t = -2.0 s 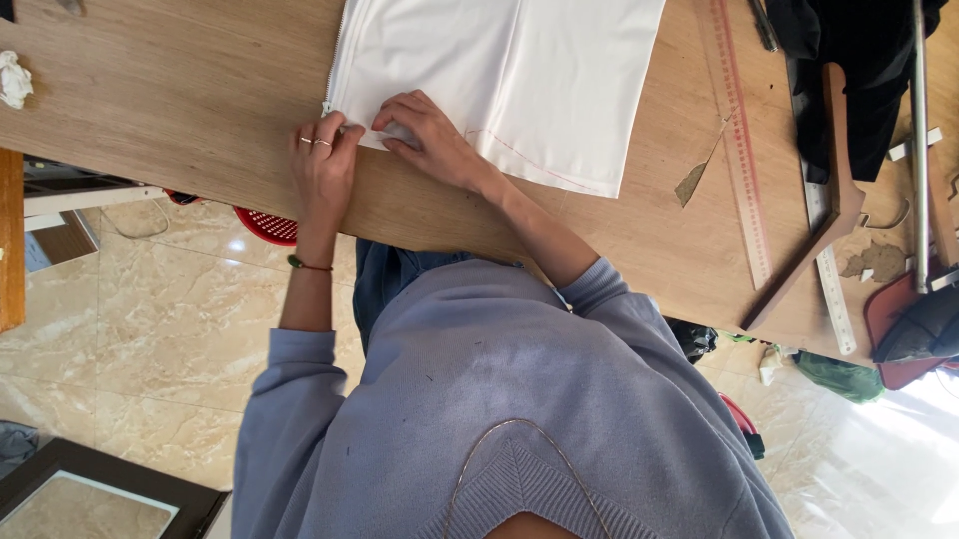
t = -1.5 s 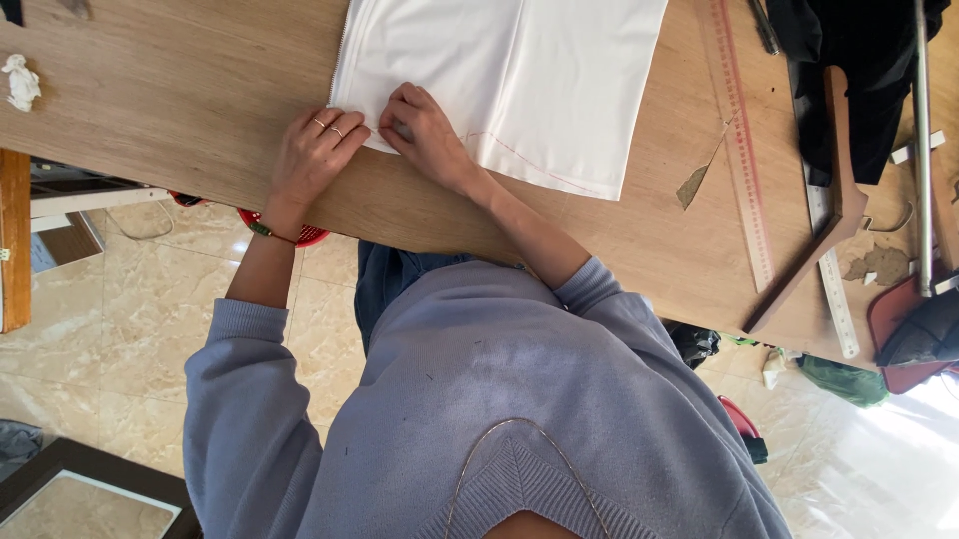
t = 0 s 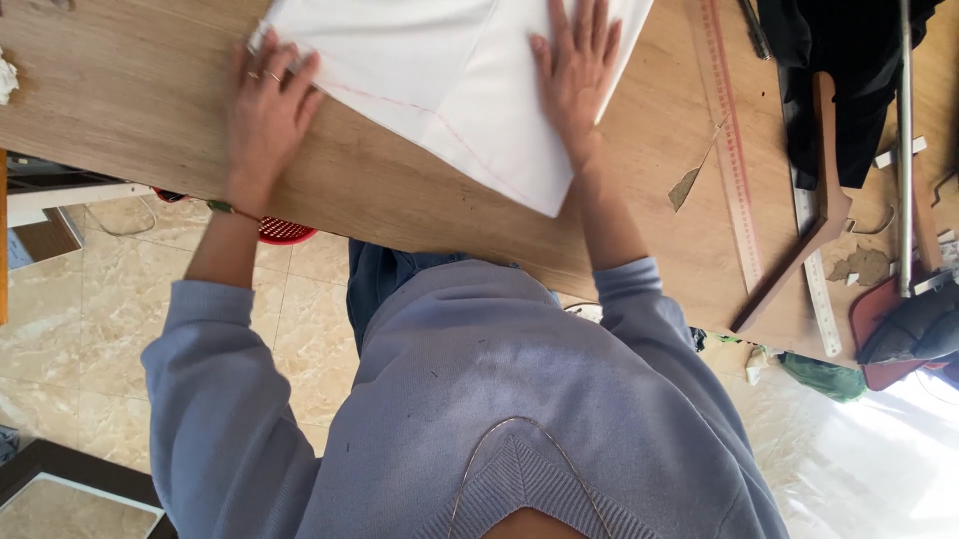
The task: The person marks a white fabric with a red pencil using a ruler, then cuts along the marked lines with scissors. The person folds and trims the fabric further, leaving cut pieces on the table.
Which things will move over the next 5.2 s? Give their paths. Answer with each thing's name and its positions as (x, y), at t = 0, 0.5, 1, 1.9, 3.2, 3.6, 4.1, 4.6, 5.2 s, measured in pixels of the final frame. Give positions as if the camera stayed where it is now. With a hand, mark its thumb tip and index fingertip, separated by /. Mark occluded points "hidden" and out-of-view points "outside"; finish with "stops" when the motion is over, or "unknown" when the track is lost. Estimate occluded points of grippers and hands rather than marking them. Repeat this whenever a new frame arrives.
white zippered garment: (465, 75) (452, 76) (453, 77) (448, 75) (426, 86) (444, 32) stops
left hand: (327, 93)/(318, 60) (308, 78)/(291, 61) (296, 77)/(288, 63) (297, 76)/(288, 63) (409, 149)/(414, 134) (429, 153)/(432, 96) (443, 147)/(426, 87) (438, 143)/(418, 84) (451, 170)/(422, 116)
right hand: (531, 36)/outside (450, 143)/(450, 125) (412, 139)/(417, 144) (398, 161)/(402, 155) (436, 197)/(433, 170) (464, 188)/(469, 160) outside unknown

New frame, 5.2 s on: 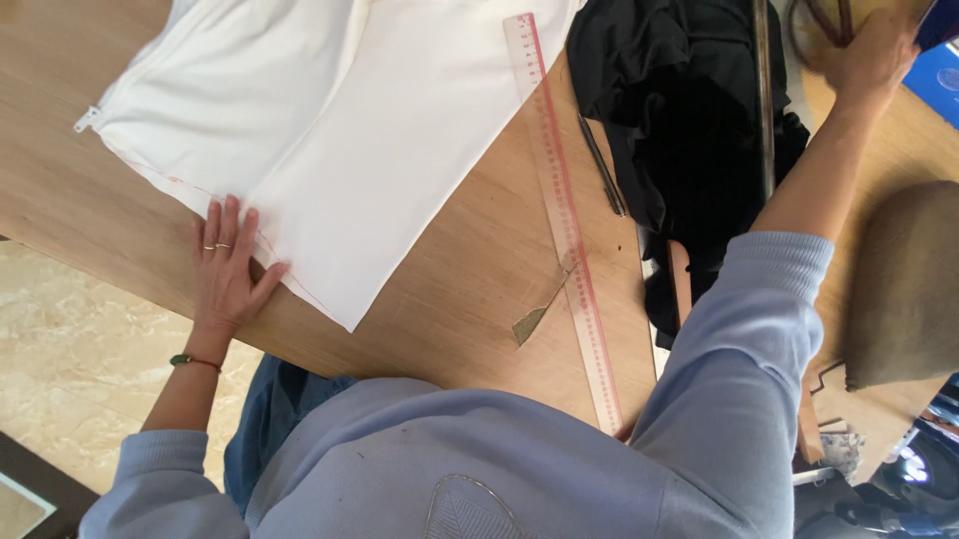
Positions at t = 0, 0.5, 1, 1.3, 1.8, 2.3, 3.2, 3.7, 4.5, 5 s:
white zippered garment: (322, 120) (322, 120) (322, 120) (322, 120) (366, 230) (363, 230) (347, 226) (336, 218) (340, 213) (329, 210)
large tailor's scissors: (827, 27) (813, 219) (434, 402) (460, 386) (405, 387) (422, 383) (357, 363) (343, 346) (330, 316) (346, 301)
narrow white fabric strip: hidden hidden hidden hidden hidden hidden hidden hidden (308, 289) (291, 279)
left hand: (284, 260)/(253, 207) (321, 344)/(313, 308) (323, 340)/(335, 326) (335, 343)/(354, 337) (347, 333)/(352, 337) (348, 335)/(352, 337) (349, 346)/(353, 347) (348, 351)/(353, 350) (348, 363)/(352, 362) (343, 359)/(347, 360)
right hand: (834, 47)/(874, 19) (790, 232)/(810, 245) (446, 424)/(442, 418) (468, 403)/(462, 398) (395, 409)/(401, 379) (418, 400)/(418, 380) (350, 376)/(367, 386) (337, 358)/(353, 376) (324, 325)/(342, 339) (343, 309)/(364, 331)

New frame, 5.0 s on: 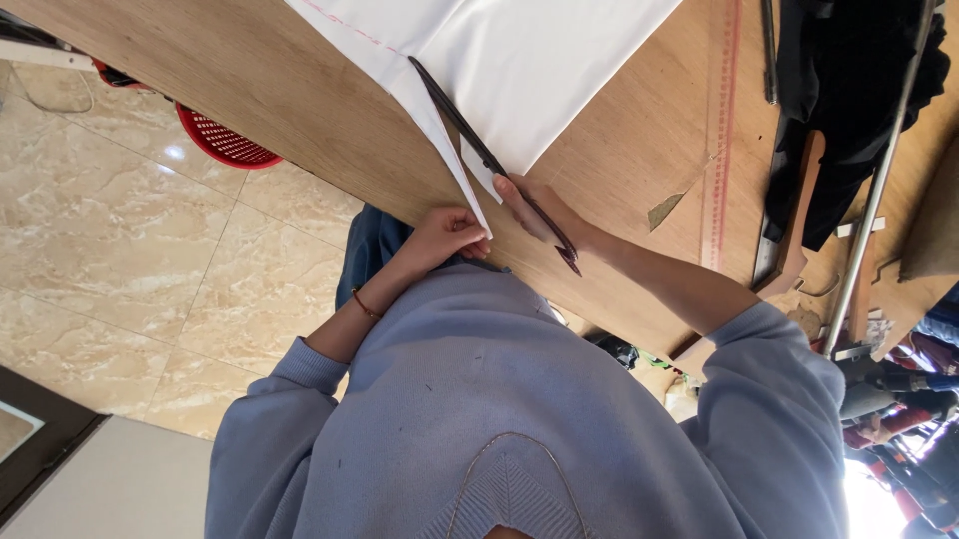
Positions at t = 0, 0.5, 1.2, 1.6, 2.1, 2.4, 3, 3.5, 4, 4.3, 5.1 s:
white zippered garment: (494, 57) (525, 47) (512, 44) (521, 40) (519, 39) (521, 37) (540, 22) stops
large tailor's scissors: (494, 168) (501, 165) (508, 162) (507, 163) (510, 161) (514, 157) (505, 111) (507, 103) (503, 107) (507, 100) (470, 88)
narrow white fabric strip: (439, 138) (466, 170) (438, 131) (430, 120) (430, 117) stops
left hand: (488, 230)/(487, 233) (526, 64)/(546, 13) (421, 67)/(416, 56) (397, 79)/(402, 80) (397, 81)/(402, 81) (396, 79)/(402, 81) (406, 91)/(405, 87) stops
right hand: (500, 173)/(504, 204) (503, 174)/(526, 203) (519, 160)/(519, 202) (514, 173)/(527, 204) (508, 173)/(535, 199) (511, 168)/(544, 195) (509, 122)/(538, 152) (515, 110)/(539, 144) (505, 113)/(544, 138) (507, 110)/(552, 120) (469, 95)/(509, 125)

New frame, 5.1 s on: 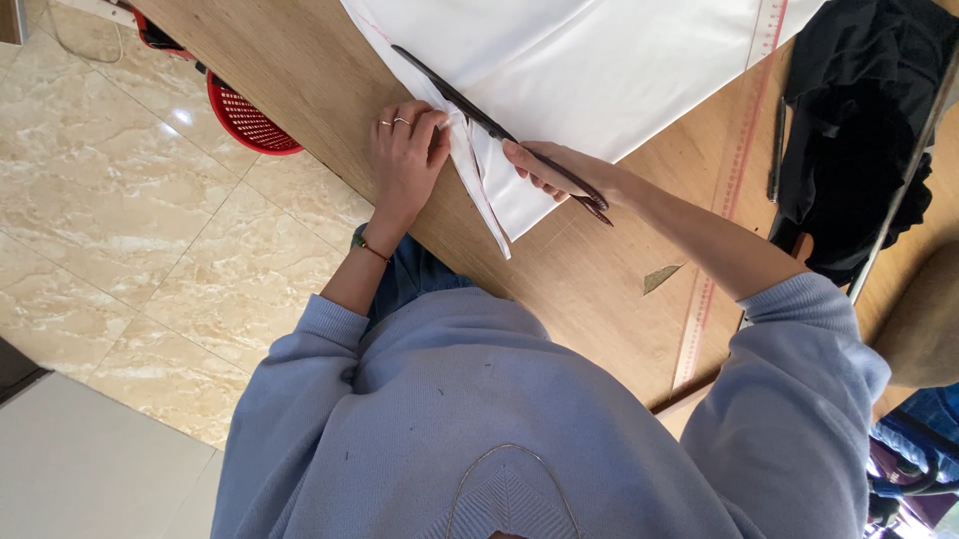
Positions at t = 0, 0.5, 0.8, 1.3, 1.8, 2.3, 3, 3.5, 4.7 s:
large tailor's scissors: (502, 135) (500, 136) (500, 136) (486, 133) (458, 134) (443, 139) (431, 132) (429, 130) (414, 123)
narrow white fabric strip: (458, 144) (459, 144) (460, 144) (464, 149) (450, 149) (440, 154) (435, 157) (434, 156) (432, 178)
left hand: (440, 122)/(442, 118) (441, 123)/(442, 119) (447, 125)/(443, 120) (449, 131)/(444, 122) (435, 141)/(433, 132) (422, 151)/(425, 142) (419, 158)/(421, 147) stops
right hand: (501, 142)/(531, 175) (496, 142)/(535, 166) (494, 146)/(536, 167) (480, 133)/(507, 172) (455, 136)/(479, 180) (444, 142)/(467, 188) (442, 127)/(451, 185) (433, 135)/(452, 183) (411, 127)/(435, 175)

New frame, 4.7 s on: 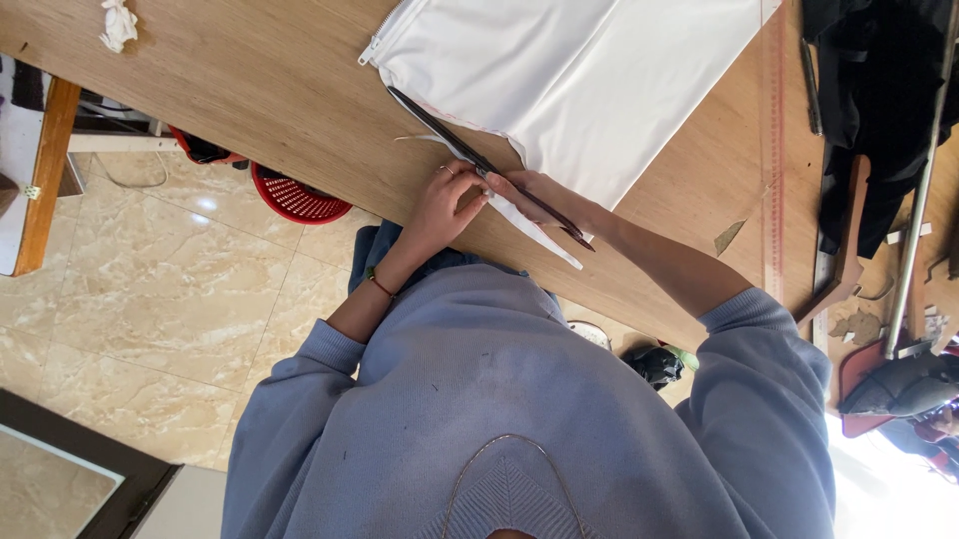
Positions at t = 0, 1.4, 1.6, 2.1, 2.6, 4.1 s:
white zippered garment: (577, 82) (529, 108) (537, 103) (535, 97) (532, 87) (501, 138)
large tailor's scissors: (489, 169) (735, 204) (735, 194) (747, 195) stops
narrow white fabric strip: (502, 207) outside stops
left hand: (487, 199)/(486, 190) (399, 32)/(389, 16) (409, 23)/(398, 24) (595, 179)/(590, 179) outside (477, 216)/(488, 182)
right hand: (482, 172)/(508, 204) (705, 219)/(736, 213) (711, 226)/(747, 201) (627, 96)/(624, 90) (812, 156)/(817, 149) (704, 253)/(729, 247)

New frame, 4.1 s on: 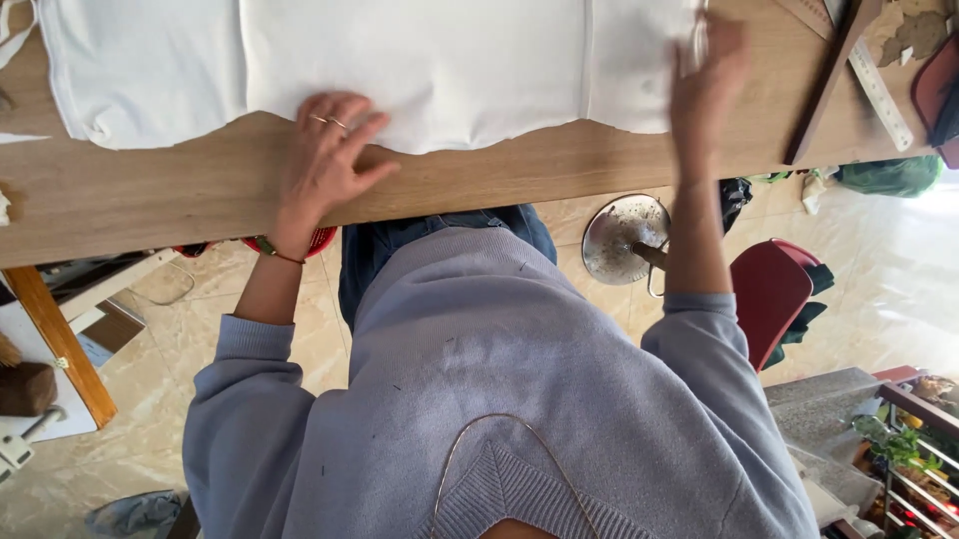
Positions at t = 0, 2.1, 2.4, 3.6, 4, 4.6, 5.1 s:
white zippered garment: (397, 63) (332, 16) (314, 18) outside outside outside (271, 12)
left hand: (400, 160)/(384, 119) (383, 153)/(357, 148) (369, 79)/(354, 92) unknown

